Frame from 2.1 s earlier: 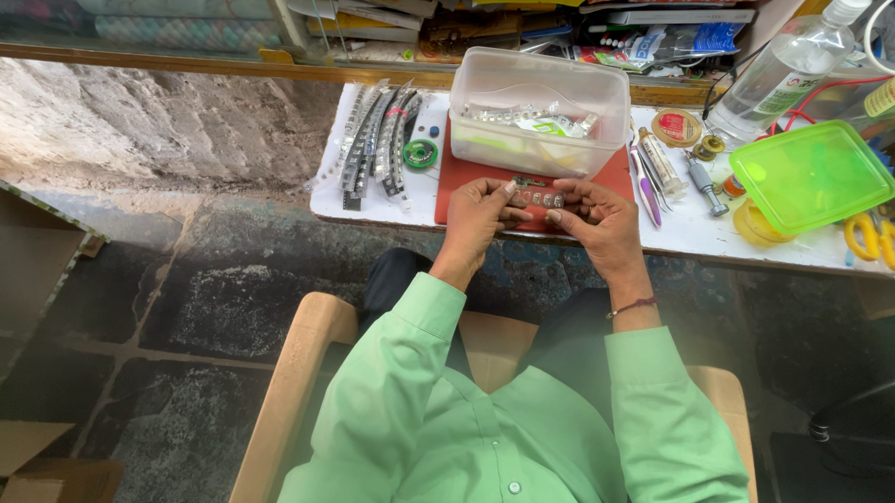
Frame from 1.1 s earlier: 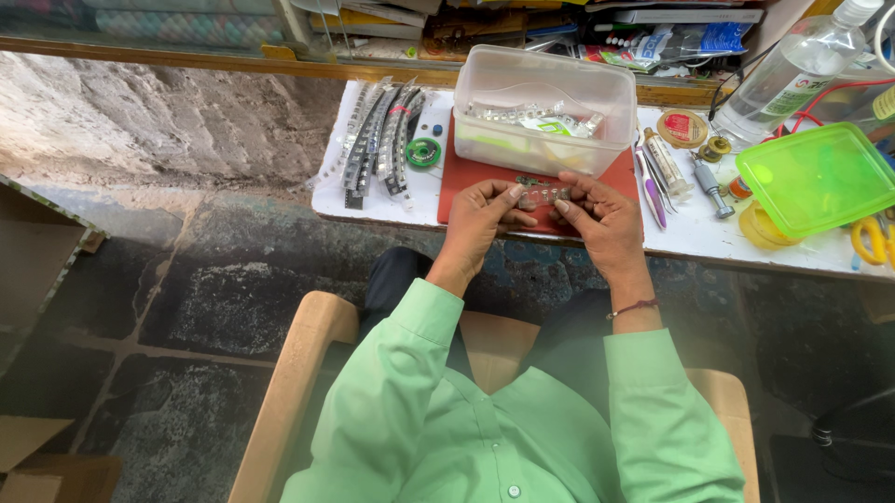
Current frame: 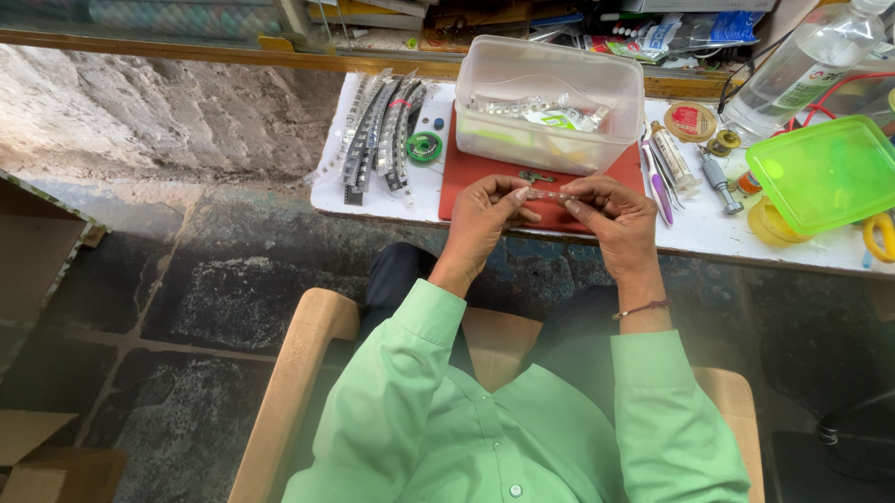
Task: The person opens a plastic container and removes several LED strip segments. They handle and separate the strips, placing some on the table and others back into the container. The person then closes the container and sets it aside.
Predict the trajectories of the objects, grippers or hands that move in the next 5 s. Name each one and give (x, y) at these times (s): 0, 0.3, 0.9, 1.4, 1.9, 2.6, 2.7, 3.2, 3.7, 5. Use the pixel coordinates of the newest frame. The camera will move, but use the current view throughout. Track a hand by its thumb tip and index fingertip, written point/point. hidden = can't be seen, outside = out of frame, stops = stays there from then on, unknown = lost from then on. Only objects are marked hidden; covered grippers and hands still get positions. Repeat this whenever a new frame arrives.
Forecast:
short clear plastic component strip: (548, 194) (549, 194) (551, 193) (554, 197) (549, 249) (556, 287) (556, 286) (564, 281) (568, 284) (571, 285)
left hand: (523, 190)/(528, 186) (524, 197)/(530, 185) (523, 201)/(530, 182) (527, 202)/(525, 186) (535, 256)/(524, 247) (533, 290)/(527, 282) (533, 289)/(526, 281) (541, 290)/(526, 288) (547, 296)/(540, 294) (559, 312)/(553, 300)
right hand: (569, 205)/(573, 187) (570, 206)/(572, 190) (567, 210)/(575, 188) (569, 213)/(576, 185) (567, 262)/(565, 232) (566, 298)/(566, 273) (566, 298)/(567, 270) (569, 299)/(571, 255) (577, 292)/(571, 255) (581, 289)/(574, 256)

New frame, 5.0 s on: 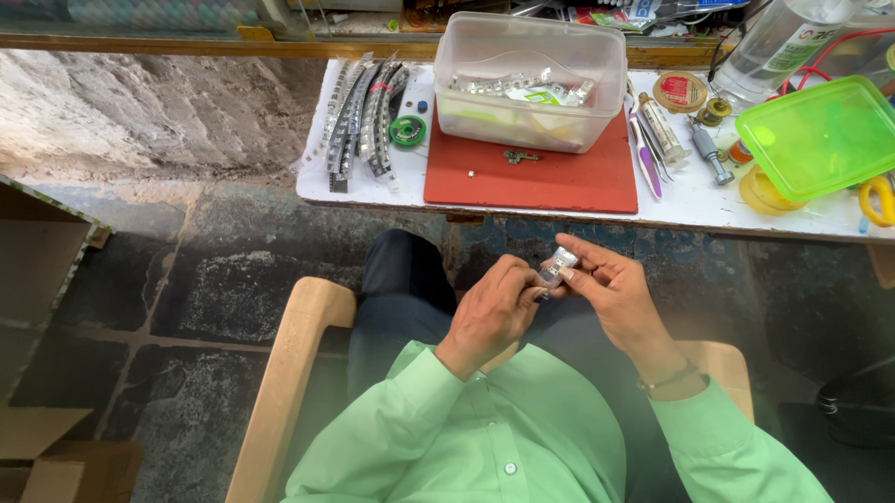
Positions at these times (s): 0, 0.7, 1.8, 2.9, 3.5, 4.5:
short clear plastic component strip: (557, 265) (561, 269) (519, 154) (504, 154) (494, 157) (478, 155)
left hand: (543, 293)/(537, 281) (536, 300)/(548, 287) (514, 161)/(506, 161) (527, 167)/(501, 161) (497, 154)/(487, 152) (484, 148)/(473, 151)
right hand: (568, 270)/(560, 237) (573, 270)/(563, 239) (538, 169)/(530, 145) (524, 162)/(521, 147) (518, 163)/(515, 150) (500, 169)/(502, 148)

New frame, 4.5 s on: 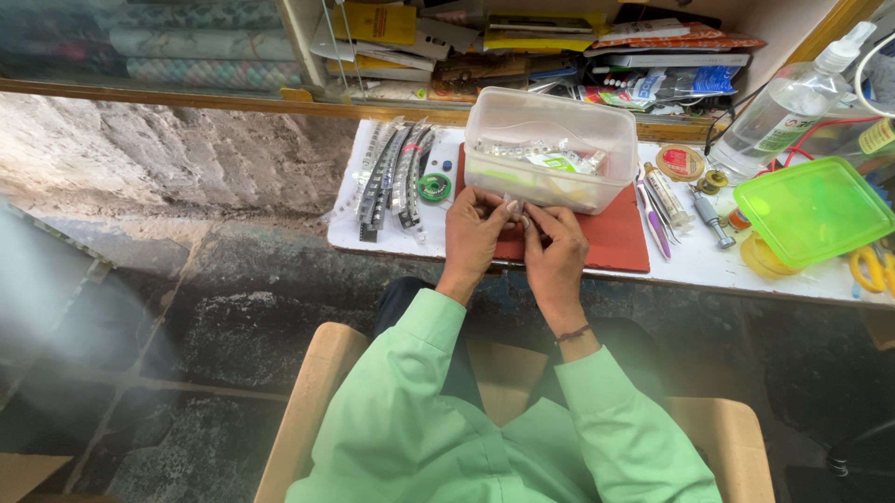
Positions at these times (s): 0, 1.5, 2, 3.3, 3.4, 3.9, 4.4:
short clear plastic component strip: (509, 208) (497, 226) (489, 225) (506, 232) stops
tiny silver metal component: hidden (553, 225) (550, 226) (548, 217) (539, 215) (527, 209) (527, 212)
left hand: (512, 201)/(502, 204) (500, 222)/(496, 215) (502, 209)/(487, 194) (524, 226)/(520, 225) (524, 213)/(520, 213) (512, 205)/(512, 200) (513, 211)/(518, 201)
right hand: (527, 221)/(529, 203) (561, 227)/(555, 213) (556, 226)/(551, 214) (554, 216)/(550, 207) (550, 216)/(546, 207) (538, 212)/(536, 203) (540, 214)/(534, 205)

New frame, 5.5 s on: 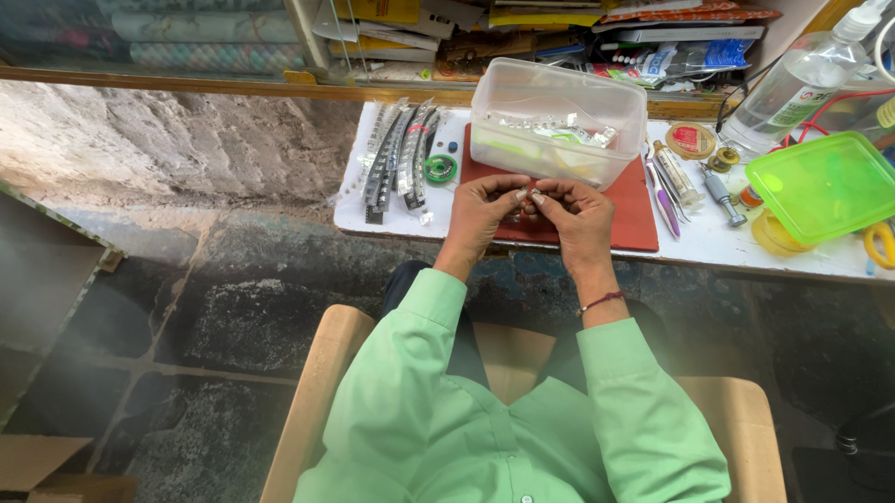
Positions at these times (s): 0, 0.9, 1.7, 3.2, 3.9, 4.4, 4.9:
right hand: (538, 195)/(539, 185) (538, 192)/(537, 184) (539, 182)/(536, 182) (536, 209)/(545, 205) (541, 191)/(538, 185) stops

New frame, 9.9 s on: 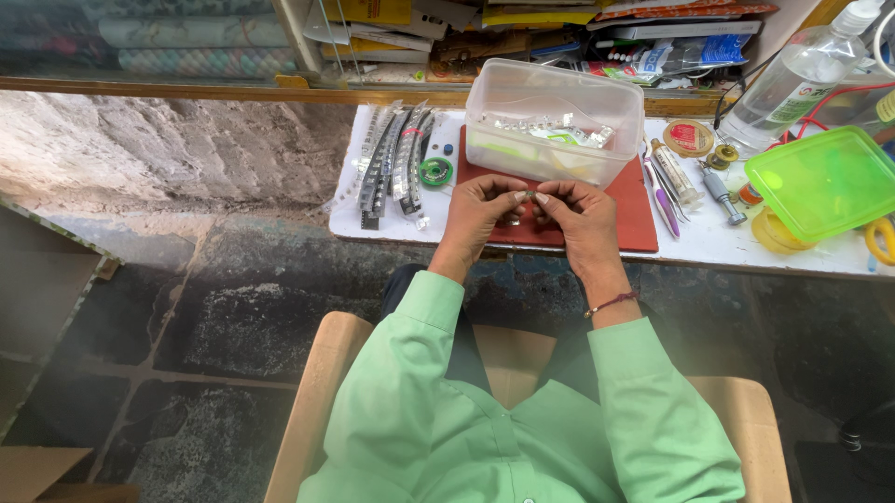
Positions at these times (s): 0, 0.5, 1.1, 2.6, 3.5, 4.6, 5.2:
left hand: (520, 194)/(523, 188) (522, 194)/(521, 181) (522, 194)/(520, 181) (524, 199)/(525, 190) (523, 200)/(526, 189) (477, 218)/(479, 212) (480, 252)/(472, 244)
right hand: (542, 197)/(541, 189) (542, 197)/(544, 186) (540, 199)/(550, 177) (546, 199)/(546, 188) (542, 202)/(543, 190) (586, 229)/(585, 221) (564, 274)/(562, 264)

